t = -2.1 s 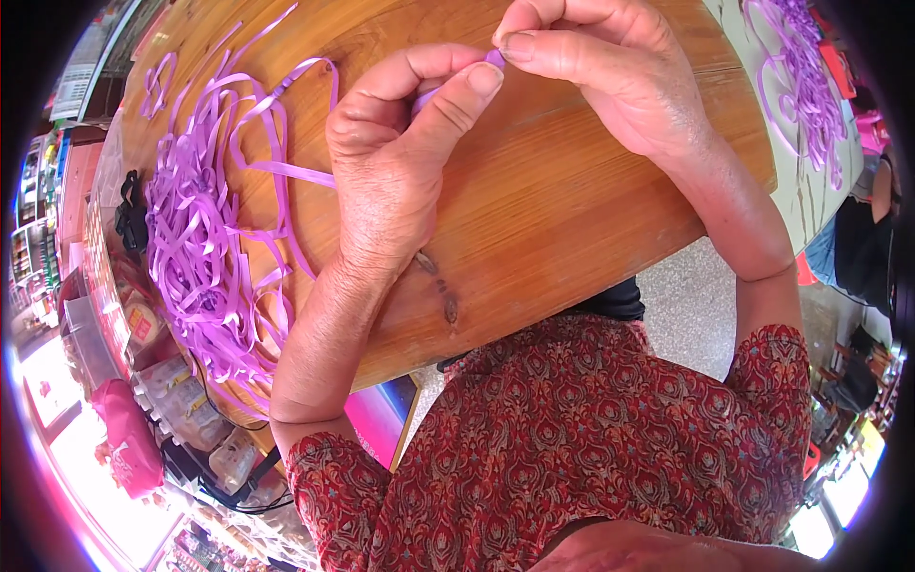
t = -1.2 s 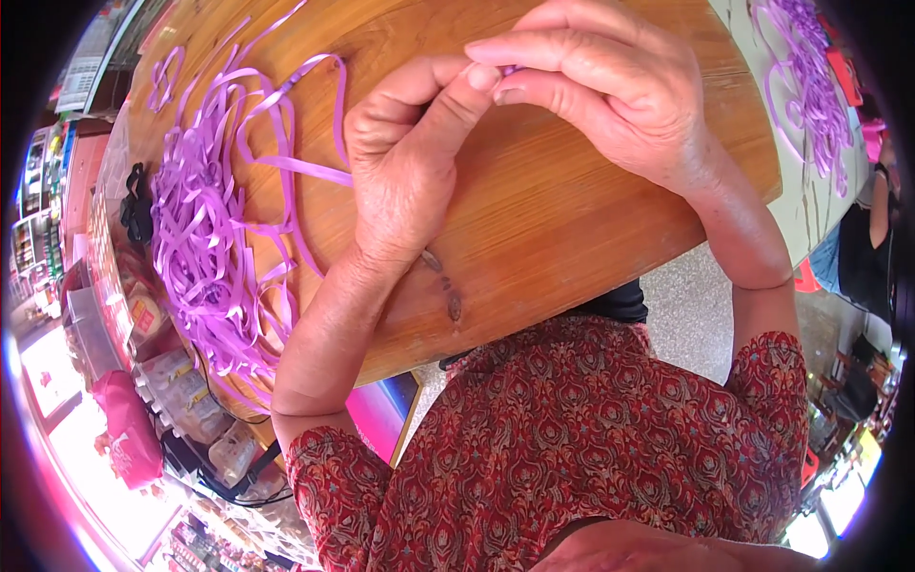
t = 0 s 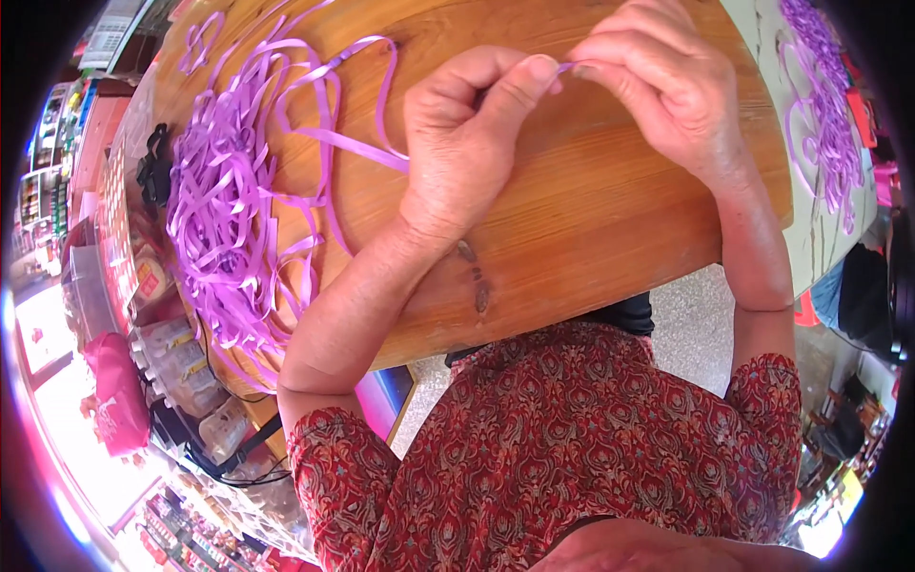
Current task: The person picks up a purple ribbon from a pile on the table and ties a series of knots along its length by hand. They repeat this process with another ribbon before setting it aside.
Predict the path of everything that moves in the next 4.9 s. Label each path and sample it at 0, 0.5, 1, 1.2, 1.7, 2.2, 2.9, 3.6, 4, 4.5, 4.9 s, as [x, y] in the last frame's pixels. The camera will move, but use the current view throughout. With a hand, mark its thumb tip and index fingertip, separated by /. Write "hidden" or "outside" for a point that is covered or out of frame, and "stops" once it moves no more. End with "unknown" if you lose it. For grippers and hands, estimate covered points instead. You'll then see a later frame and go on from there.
purple satin ribbon: [333, 63] [370, 43] [345, 8] [383, 10] outside [296, 69] [385, 101] [388, 109] [393, 108] [396, 112] [403, 113]
left hand: [541, 68]/[552, 79] [364, 37]/[358, 8] [341, 26]/[341, 29] [377, 36]/[382, 32] outside [261, 77]/[267, 64] [572, 39]/[576, 46] [575, 65]/[575, 65] [575, 73]/[573, 59] [573, 60]/[570, 46] [579, 67]/[575, 56]
right hand: [593, 71]/[597, 57] outside [617, 11]/outside [535, 99]/[516, 56] [504, 128]/[482, 115] [640, 15]/[610, 3] [664, 43]/outside [627, 72]/[618, 50] [623, 104]/[605, 90] [663, 58]/[630, 25] [626, 76]/[597, 31]

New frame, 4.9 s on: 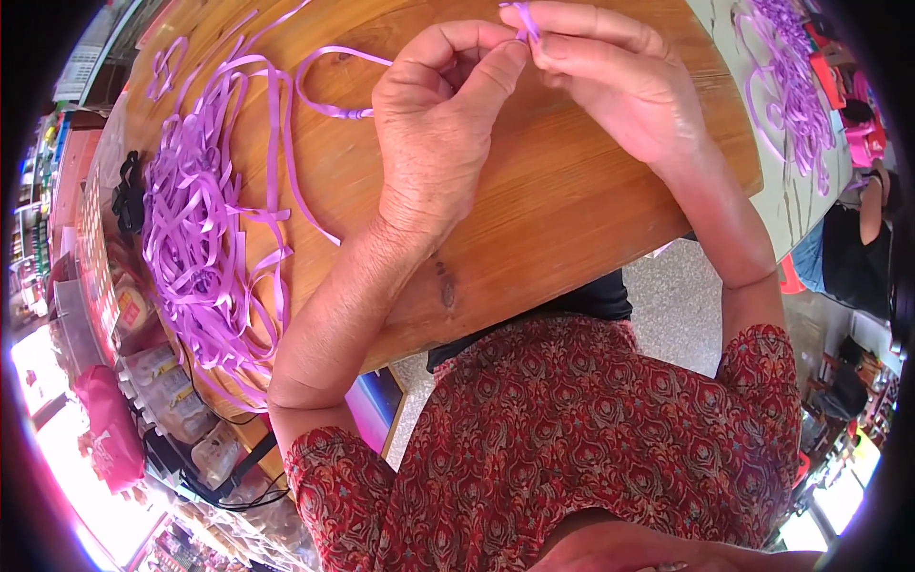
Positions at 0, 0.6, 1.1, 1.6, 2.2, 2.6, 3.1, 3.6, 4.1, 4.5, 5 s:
purple satin ribbon: [352, 114] [357, 113] [364, 109] [369, 107] [369, 110] [375, 107] [370, 97] [361, 98] [375, 100] [369, 97] [366, 100]
left hand: [517, 51]/[513, 41] [510, 50]/[511, 40] [511, 56]/[518, 51] [526, 73]/[523, 73] [518, 59]/[510, 55] [528, 58]/[529, 47] [512, 42]/[527, 30] [499, 37]/[515, 30] [493, 41]/[502, 35] [512, 59]/[514, 47] [512, 64]/[508, 61]
right hand: [564, 52]/[531, 13] [550, 63]/[550, 39] [552, 85]/[519, 47] [560, 81]/[532, 32] [562, 58]/[565, 39] [561, 40]/[547, 40] [564, 41]/[546, 49] [553, 43]/[531, 42] [549, 54]/[552, 33] [551, 61]/[547, 50] [549, 51]/[548, 44]

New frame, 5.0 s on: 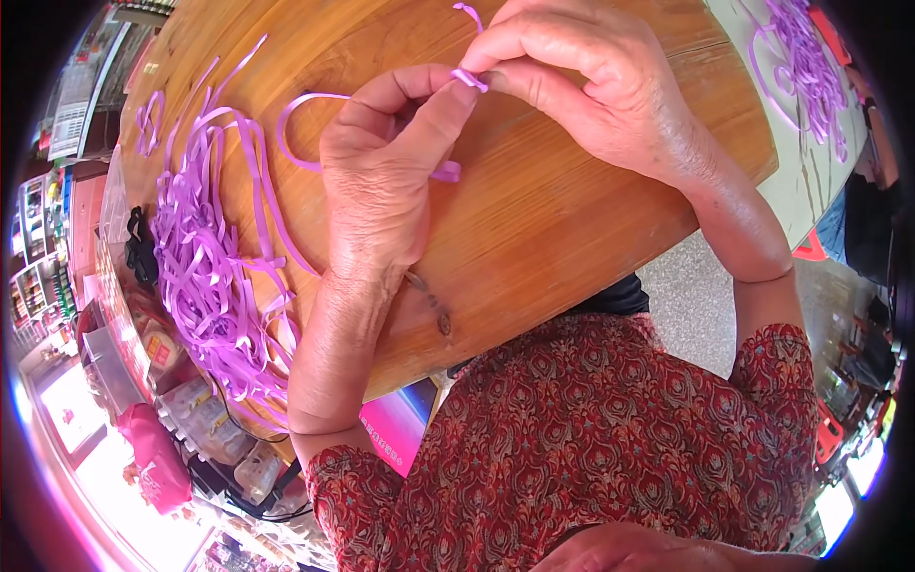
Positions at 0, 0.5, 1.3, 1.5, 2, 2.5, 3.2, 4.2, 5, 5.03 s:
purple satin ribbon: [313, 166] [316, 168] [318, 169] [320, 168] [326, 163] [314, 170] [323, 167] [302, 165] [185, 185] [165, 206]
left hand: [462, 84]/[461, 78] [464, 88]/[455, 80] [427, 87]/[450, 64] [432, 84]/[456, 61] [453, 85]/[463, 67] [468, 91]/[461, 65] [462, 91]/[470, 78] [431, 91]/[438, 81] [116, 151]/[126, 108] [94, 177]/[99, 133]
right hand: [496, 64]/[490, 59] [502, 64]/[496, 50] [509, 76]/[484, 48] [522, 72]/[501, 43] [500, 36]/[497, 27] [546, 103]/[539, 88] [488, 68]/[477, 35] [513, 104]/[491, 61] [492, 78]/[468, 41] [488, 86]/[462, 48]

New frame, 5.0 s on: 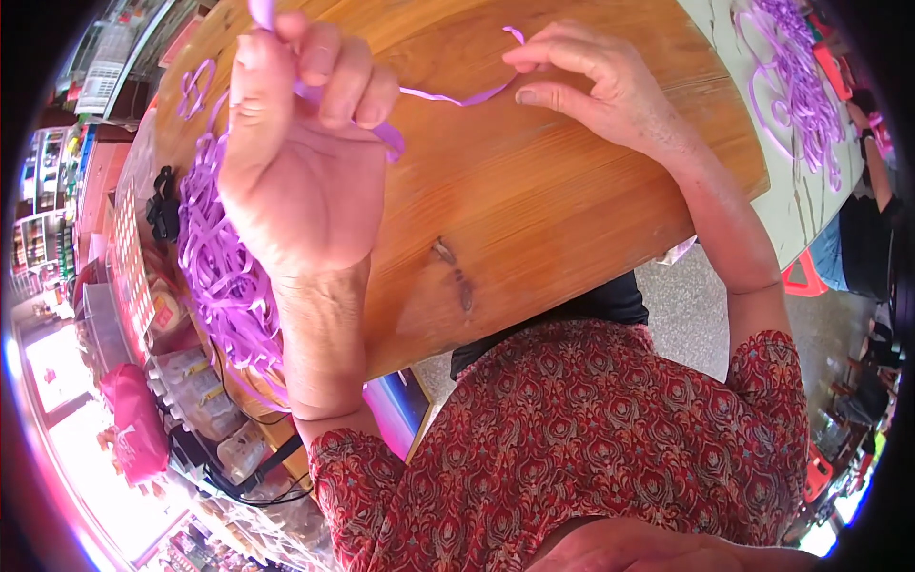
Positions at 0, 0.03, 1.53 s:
purple satin ribbon: [307, 92] [286, 100] [411, 73]
left hand: [252, 44]/[285, 11] [225, 55]/[257, 17] [310, 57]/[283, 12]
right hand: [531, 89]/[515, 57] [526, 96]/[509, 62] [420, 95]/[346, 8]

